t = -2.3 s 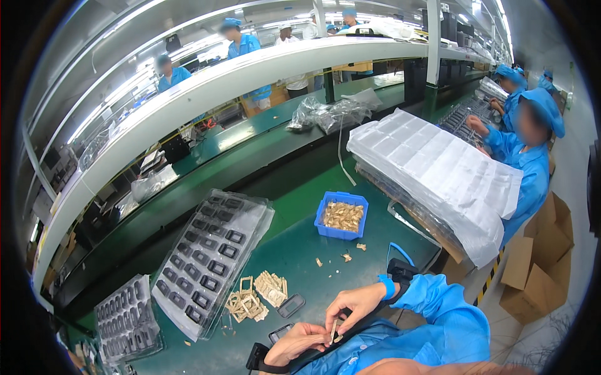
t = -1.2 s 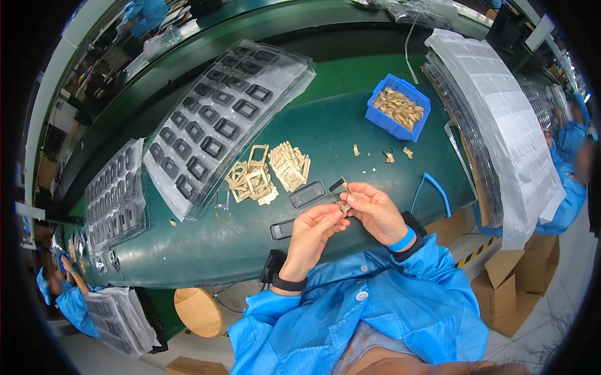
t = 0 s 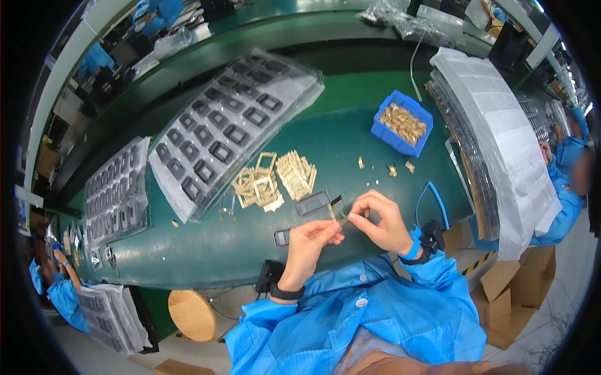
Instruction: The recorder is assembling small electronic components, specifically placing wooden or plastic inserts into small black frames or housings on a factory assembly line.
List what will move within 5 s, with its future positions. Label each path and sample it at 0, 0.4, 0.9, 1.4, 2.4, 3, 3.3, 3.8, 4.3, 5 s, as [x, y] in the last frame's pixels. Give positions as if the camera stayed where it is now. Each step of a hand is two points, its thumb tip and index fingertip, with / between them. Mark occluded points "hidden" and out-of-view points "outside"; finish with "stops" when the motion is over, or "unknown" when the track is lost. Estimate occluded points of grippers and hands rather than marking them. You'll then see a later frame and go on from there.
thin black adhesive gasket: [336, 212] [324, 214] [337, 210] [336, 209] [345, 227] [347, 222] [349, 220] [355, 226] [351, 225] [352, 265]
tan backing paper strip: [332, 213] [320, 213] [331, 206] [331, 205] [341, 227] [342, 220] [344, 220] [350, 225] [345, 224] hidden
left hand: [334, 227]/[339, 225] [321, 227]/[327, 223] [330, 220]/[337, 217] [331, 220]/[338, 217] [335, 238]/[339, 238] [336, 233]/[343, 233] [338, 233]/[346, 231] [342, 237]/[350, 236] [337, 235]/[344, 236] [328, 268]/[336, 259]
right hand: [351, 217]/[354, 214] [402, 134]/[404, 130] [346, 224]/[339, 192] [345, 218]/[341, 195] [348, 240]/[349, 233] [357, 238]/[359, 231] [350, 237]/[352, 229] [354, 244]/[356, 237] [355, 243]/[357, 236] [358, 229]/[360, 221]

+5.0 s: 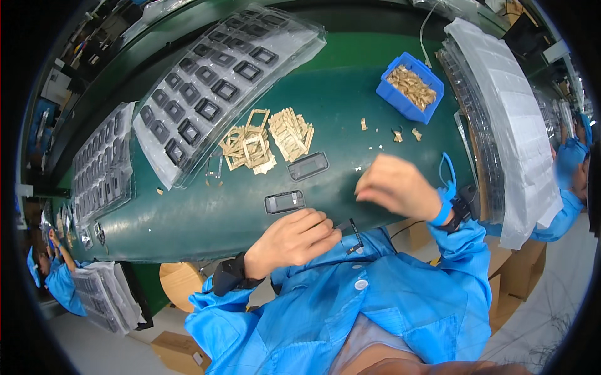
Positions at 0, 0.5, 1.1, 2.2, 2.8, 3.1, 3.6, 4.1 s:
black plastic housing: [308, 166] [308, 166] [319, 174] [343, 212] stops
thin black adhesive gasket: [351, 237] [344, 246] [361, 207] [345, 212] stops
left hand: [325, 239]/[335, 230] [333, 243]/[341, 238] [313, 192]/[305, 163] [334, 229]/[325, 222] [333, 229]/[326, 221] [333, 230]/[334, 216] unknown
right hand: [361, 197]/[363, 189] [351, 236]/[352, 229] [373, 201]/[374, 203] [359, 207]/[362, 211] stops

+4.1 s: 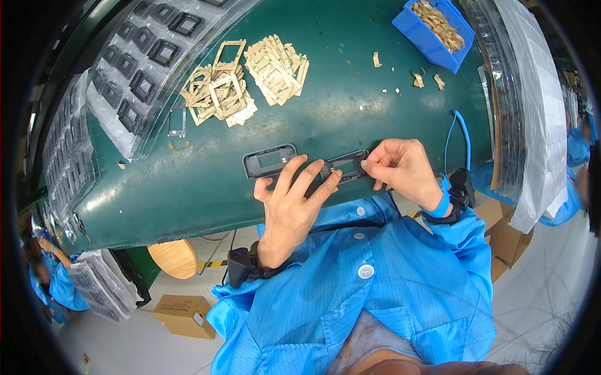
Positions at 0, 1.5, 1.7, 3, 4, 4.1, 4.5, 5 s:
right hand: [365, 164]/[369, 167] [362, 164]/[370, 169] [364, 164]/[370, 169] [361, 179]/[357, 151] [368, 185]/[359, 175] [366, 183]/[363, 175] [367, 187]/[362, 176] [366, 180]/[365, 170]

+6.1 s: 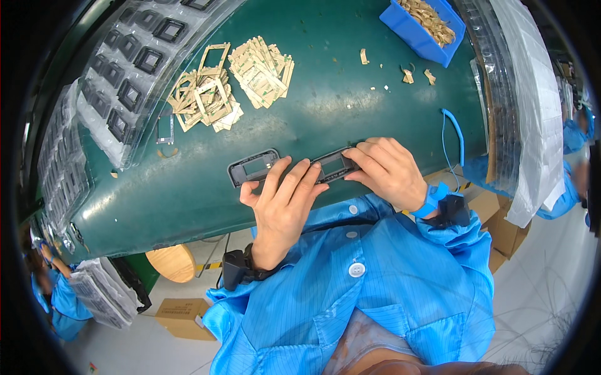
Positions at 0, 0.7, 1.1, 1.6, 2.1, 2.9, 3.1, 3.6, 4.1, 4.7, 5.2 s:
left hand: [321, 187]/[314, 165] [322, 186]/[316, 165] [320, 186]/[324, 162] [304, 190]/[341, 157] [307, 188]/[341, 155] [314, 186]/[324, 162] [318, 186]/[323, 162] [324, 183]/[316, 164] [333, 180]/[323, 163] stops
right hand: [352, 178]/[349, 152] [354, 157]/[353, 149] [351, 154]/[354, 146] [354, 156]/[354, 147] [361, 167]/[352, 152] [365, 172]/[342, 155] [365, 173]/[340, 154] [374, 169]/[356, 151] [341, 160]/[328, 154] [342, 162]/[324, 155] [342, 153]/[330, 147]

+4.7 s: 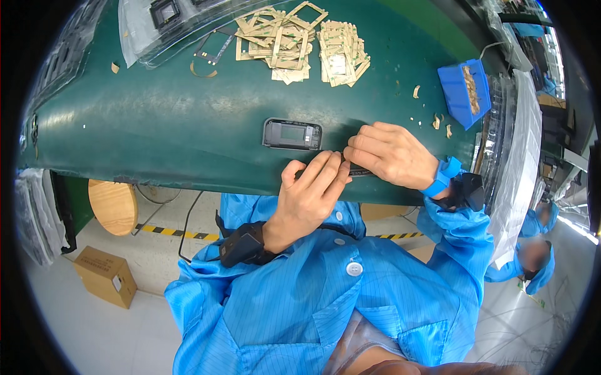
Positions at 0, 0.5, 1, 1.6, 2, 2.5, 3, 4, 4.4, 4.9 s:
tan backing paper strip: hidden [351, 156] [453, 130] [491, 99] hidden hidden hidden hidden hidden hidden
left hand: [344, 181]/[345, 162] [341, 182]/[343, 164] [340, 180]/[345, 161] [339, 162]/[346, 147] [338, 164]/[341, 147] [345, 161]/[344, 145] [348, 154]/[343, 147] [345, 151]/[340, 147] [342, 152]/[337, 147] [339, 153]/[338, 147]
right hand: [362, 166]/[352, 153] [363, 159]/[358, 149] [455, 135]/[459, 132] [486, 108]/[496, 105] [489, 115]/[499, 111] [358, 162]/[364, 149] [358, 156]/[363, 151] [363, 153]/[367, 150] [366, 153]/[369, 150] [371, 153]/[373, 149]

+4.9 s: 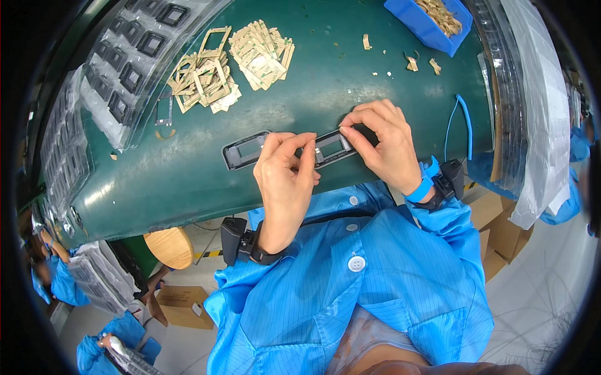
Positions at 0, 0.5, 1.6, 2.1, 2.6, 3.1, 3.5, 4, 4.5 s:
black plastic housing: [331, 148] [330, 150] [329, 152] [332, 150] [330, 151] [329, 151] [331, 151] [345, 136] [335, 144]
thin black adhesive gasket: [330, 143] [330, 145] [328, 148] [331, 146] [330, 148] [330, 148] [331, 148] [345, 135] [329, 142]
left hand: [313, 144]/[312, 138] [319, 144]/[314, 137] [309, 148]/[315, 138] [306, 145]/[311, 136] [308, 146]/[313, 137] [306, 146]/[312, 138] [312, 144]/[314, 135] [346, 152]/[332, 162] [326, 153]/[326, 129]
right hand: [348, 130]/[348, 125] [340, 139]/[345, 130] [327, 141]/[341, 131] [352, 132]/[346, 127] [333, 140]/[342, 130] [349, 137]/[350, 132] [350, 132]/[346, 126] [359, 163]/[367, 127] [345, 159]/[340, 126]

